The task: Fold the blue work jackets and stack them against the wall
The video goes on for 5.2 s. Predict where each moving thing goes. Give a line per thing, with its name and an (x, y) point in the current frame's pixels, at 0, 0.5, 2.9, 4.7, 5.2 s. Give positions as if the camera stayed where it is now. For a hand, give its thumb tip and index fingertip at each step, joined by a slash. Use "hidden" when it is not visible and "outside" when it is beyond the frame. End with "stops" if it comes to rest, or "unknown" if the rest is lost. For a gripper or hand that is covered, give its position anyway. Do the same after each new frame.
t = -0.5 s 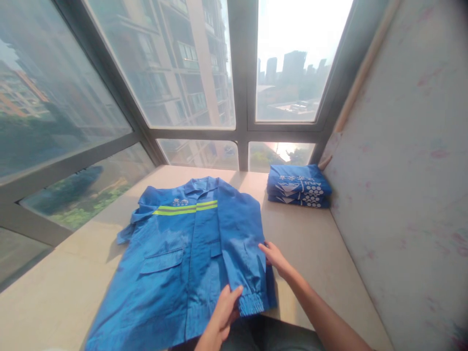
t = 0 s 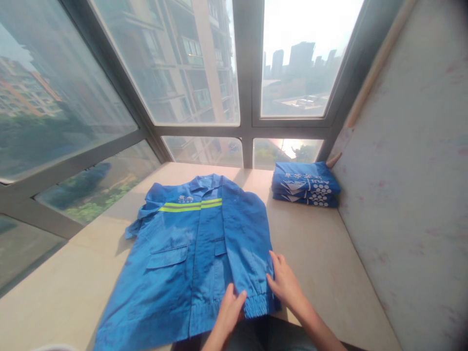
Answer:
blue work jacket with yellow chest stripes: (195, 253) (197, 253) (219, 249) (222, 246) (225, 249)
left hand: (246, 291)/(245, 290) (215, 278)/(210, 262) (58, 180)/(56, 188) unknown
right hand: (270, 273)/(267, 252) (238, 277)/(236, 258) (277, 264)/(272, 251) (229, 268)/(228, 264) unknown

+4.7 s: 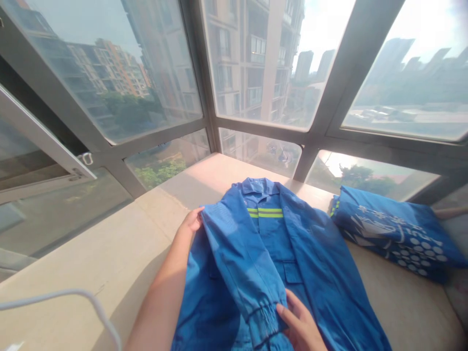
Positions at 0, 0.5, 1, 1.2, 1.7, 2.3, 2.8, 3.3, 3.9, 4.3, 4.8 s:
blue work jacket with yellow chest stripes: (267, 265) (265, 267) (264, 268) (265, 270) (265, 270) (263, 266) (265, 263) (259, 251) (260, 247) stops

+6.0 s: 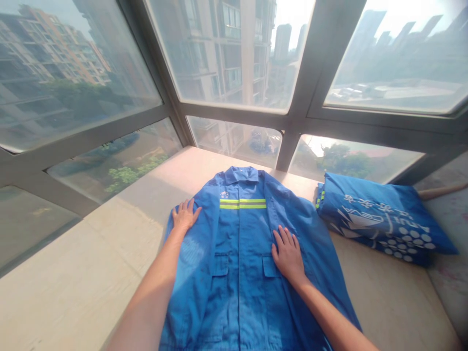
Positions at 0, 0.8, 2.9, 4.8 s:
left hand: (196, 209)/(191, 201) (177, 206)/(175, 204) (193, 198)/(188, 201) (149, 330)/(147, 327)
right hand: (276, 245)/(273, 232) (276, 246)/(274, 233) (274, 244)/(273, 230) (354, 349)/(348, 328)

